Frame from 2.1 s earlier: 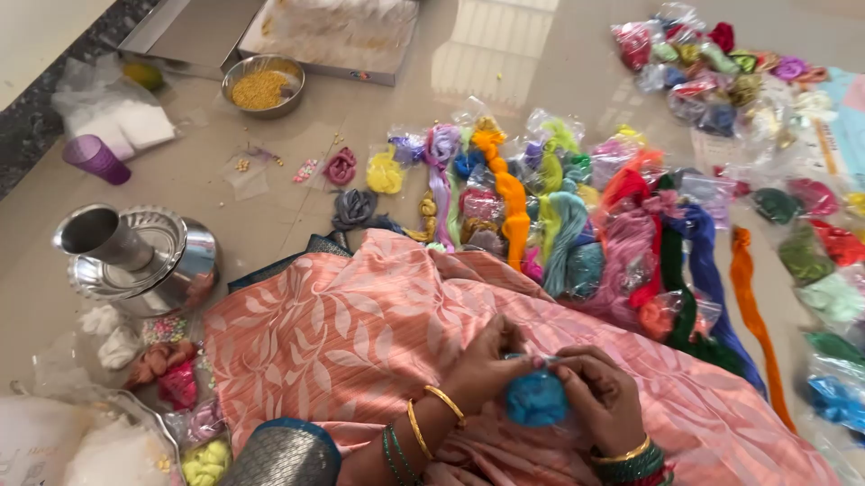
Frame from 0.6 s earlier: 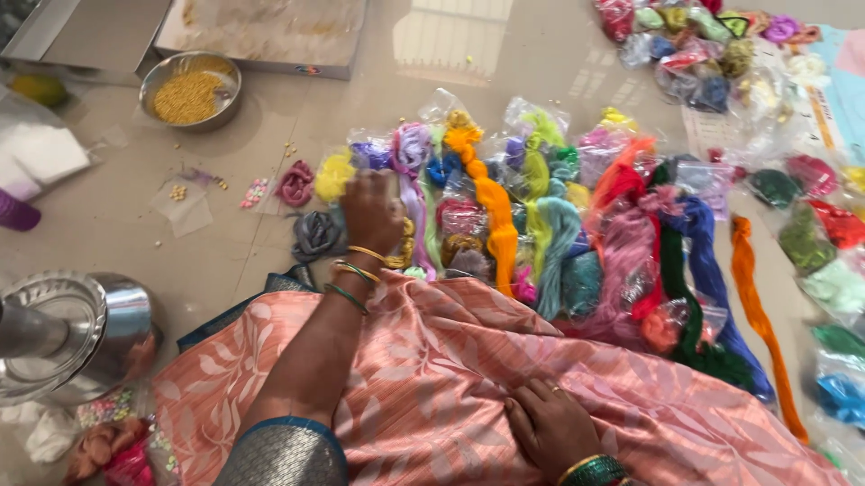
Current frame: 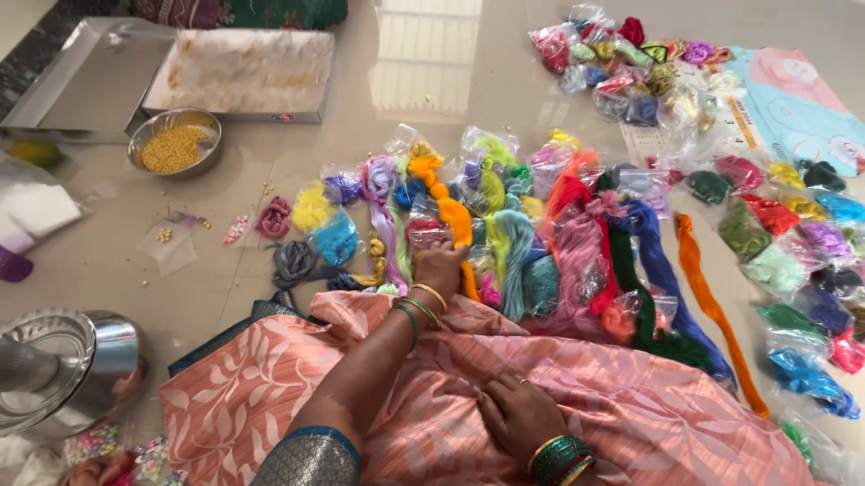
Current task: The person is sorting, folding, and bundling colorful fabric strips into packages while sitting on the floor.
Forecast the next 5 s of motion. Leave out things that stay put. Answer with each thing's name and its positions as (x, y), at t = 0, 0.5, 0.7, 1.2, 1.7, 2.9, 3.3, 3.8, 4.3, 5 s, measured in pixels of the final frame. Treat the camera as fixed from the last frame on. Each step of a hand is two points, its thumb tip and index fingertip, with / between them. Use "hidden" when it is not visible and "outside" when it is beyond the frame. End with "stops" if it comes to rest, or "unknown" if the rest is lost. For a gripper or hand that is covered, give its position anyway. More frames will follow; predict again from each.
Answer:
thick yellow-orange thread skein: (453, 216) (477, 288) (484, 320) (490, 379) (482, 372) (542, 429) (588, 437) (613, 457) (597, 435) (569, 419)
left hand: (455, 261)/(465, 252) (504, 358)/(517, 344) (530, 448)/(533, 420) (450, 356)/(451, 340) (500, 310)/(497, 302) (417, 391)/(425, 371) (427, 366)/(439, 360) (435, 372)/(450, 371) (421, 356)/(440, 352) (439, 376)/(449, 359)
right hand: (482, 399)/(487, 395) (552, 339)/(509, 338) (508, 361)/(496, 352) outside/(508, 463) outside/(608, 444) outside/(648, 449) outside/(789, 476) (514, 432)/(487, 380) outside/(798, 457) (706, 481)/(699, 437)

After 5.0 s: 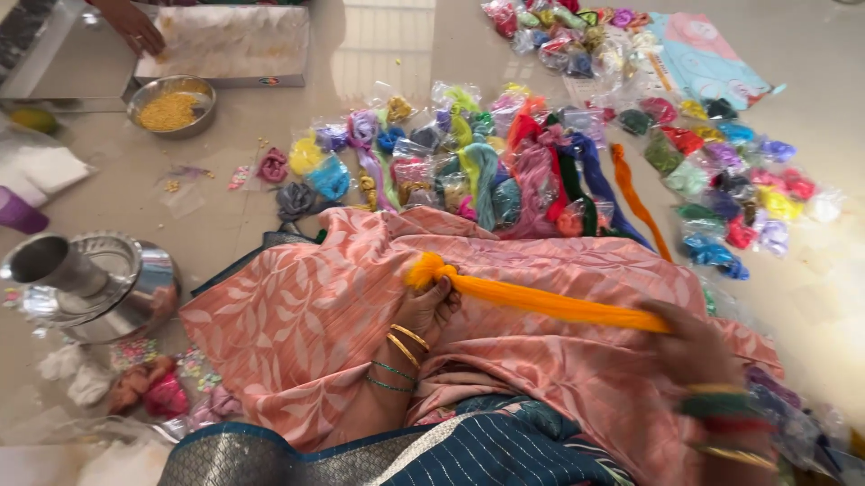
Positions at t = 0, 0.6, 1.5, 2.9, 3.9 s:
thick yellow-orange thread skein: (547, 304) (584, 312) (557, 309) (563, 307) (574, 303)
right hand: (648, 329)/(641, 300) (500, 309)/(504, 248) (560, 307)/(577, 262) (464, 294)/(469, 239) (462, 298)/(464, 242)

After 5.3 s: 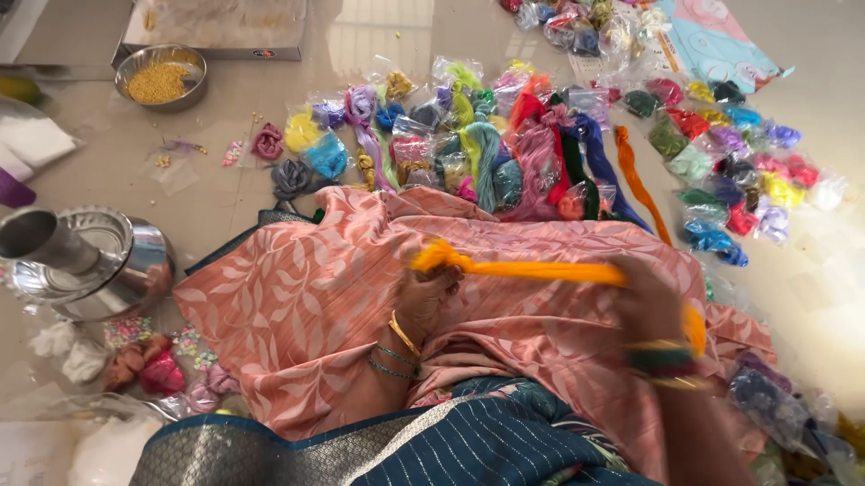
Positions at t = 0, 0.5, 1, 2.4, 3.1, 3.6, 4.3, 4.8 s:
thick yellow-orange thread skein: (561, 271) (574, 308) (597, 311) (594, 316) (599, 318) (602, 322) (598, 324) (587, 321)
left hand: (452, 268)/(445, 254) (455, 269)/(451, 252) (461, 268)/(462, 263) (465, 280)/(462, 272) (461, 273)/(464, 265) (461, 270)/(468, 267) (454, 262)/(459, 259) (462, 269)/(461, 261)
right hand: (605, 294)/(610, 258) (687, 306)/(698, 295) (478, 278)/(472, 258) (488, 280)/(480, 266) (490, 270)/(480, 259) (494, 270)/(484, 258) (499, 259)/(496, 248) (485, 273)/(482, 258)

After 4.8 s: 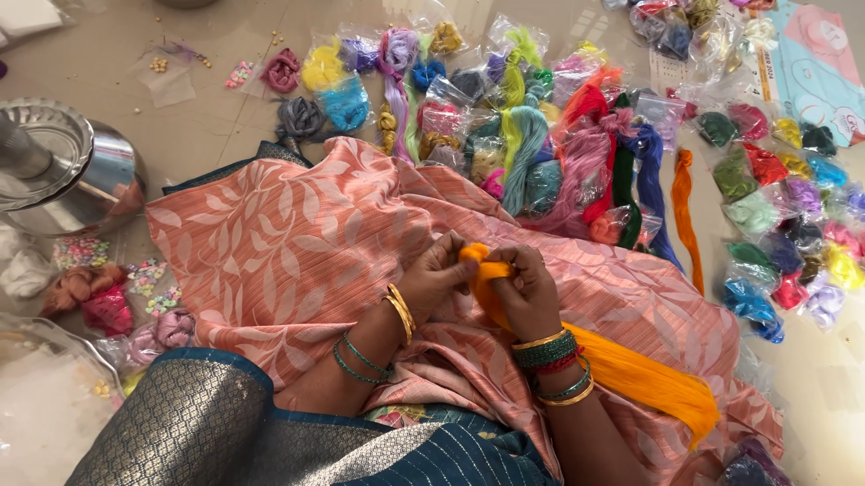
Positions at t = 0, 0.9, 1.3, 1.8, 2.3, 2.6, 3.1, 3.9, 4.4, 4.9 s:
thick yellow-orange thread skein: (595, 354) (622, 366) (661, 293) (569, 321) (563, 302) (568, 315) (594, 333) (548, 336) (571, 355) (548, 341)
left hand: (471, 262)/(473, 252) (484, 293)/(489, 247) (556, 359)/(575, 345) (468, 292)/(466, 292) (473, 295)/(479, 285) (461, 277)/(460, 281) (493, 308)/(489, 295) (507, 323)/(504, 310) (493, 322)/(493, 309) (512, 305)/(512, 315)
right hand: (496, 273)/(497, 256) (540, 254)/(537, 226) outside (798, 363)/(810, 336) (601, 321)/(613, 288) (743, 388)/(763, 371) (504, 309)/(501, 259) (563, 310)/(562, 257) (713, 399)/(712, 359) (535, 353)/(600, 282)

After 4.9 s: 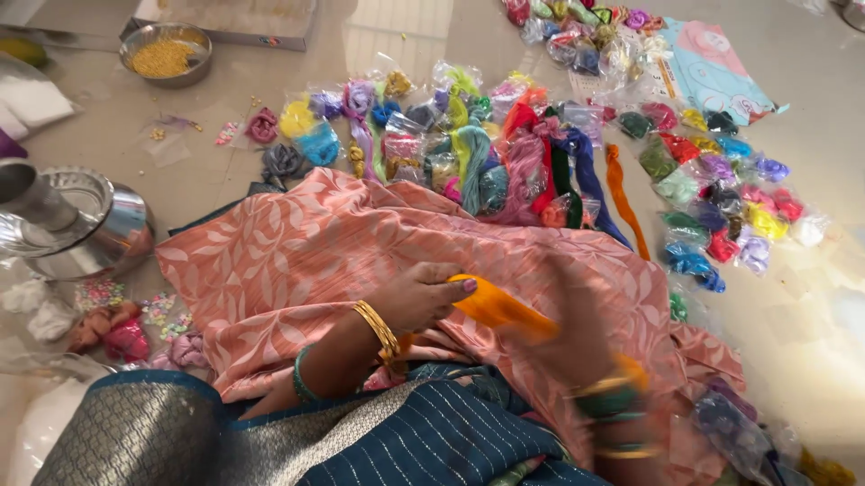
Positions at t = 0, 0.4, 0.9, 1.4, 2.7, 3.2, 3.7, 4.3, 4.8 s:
thick yellow-orange thread skein: (511, 313) (531, 302) (524, 300) (534, 320) (417, 145) (460, 195) (463, 204) (483, 208) (561, 225)
left hand: (473, 284)/(476, 295) (451, 269)/(456, 282) (466, 268)/(469, 284) (469, 296)/(476, 307) (537, 42)/(511, 59) (519, 79)/(496, 87) (516, 126)/(512, 91) (556, 140)/(550, 106) (456, 207)/(460, 185)
right hand: (504, 329)/(545, 254) (668, 325)/(683, 284) (537, 322)/(579, 244) (642, 349)/(653, 305) (544, 244)/(538, 182) (540, 394)/(500, 357) (673, 201)/(656, 183) (676, 191)/(669, 77) (716, 281)/(694, 277)

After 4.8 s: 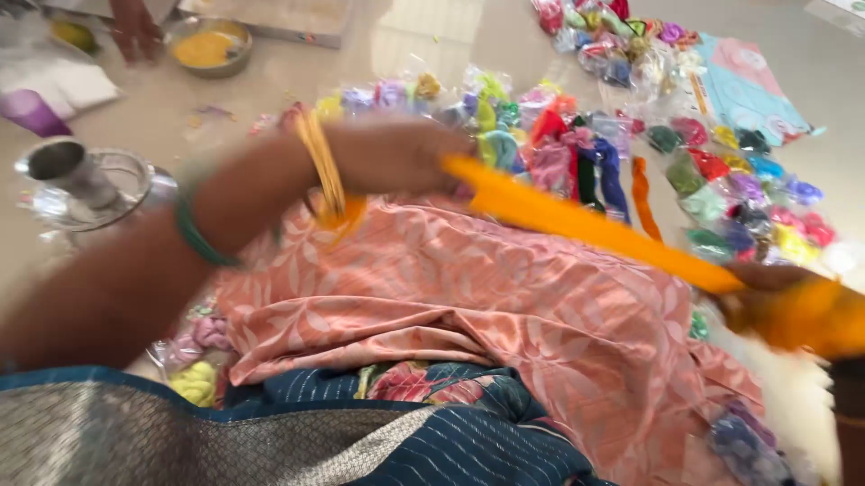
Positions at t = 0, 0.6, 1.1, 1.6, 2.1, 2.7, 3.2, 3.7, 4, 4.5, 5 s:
thick yellow-orange thread skein: (574, 223) (524, 289) (517, 274) (545, 293) (528, 267) (542, 297) (511, 283) (543, 301) (520, 285) (535, 282) (535, 289)
left hand: (465, 199)/(470, 178) (470, 276)/(479, 284) (468, 271)/(476, 264) (465, 273)/(463, 283) (460, 264)/(458, 274) (457, 265)/(461, 274) (457, 265)/(464, 274) (454, 264)/(460, 275) (451, 253)/(456, 263) stops
right hand: (736, 288)/(713, 283) (559, 284)/(581, 227) (544, 285)/(534, 265) (721, 361)/(730, 317) (557, 273)/(545, 250) (690, 321)/(719, 286) (507, 273)/(499, 254) (718, 366)/(719, 344) (490, 285)/(520, 231) (661, 290)/(653, 263) (668, 296)/(691, 258)

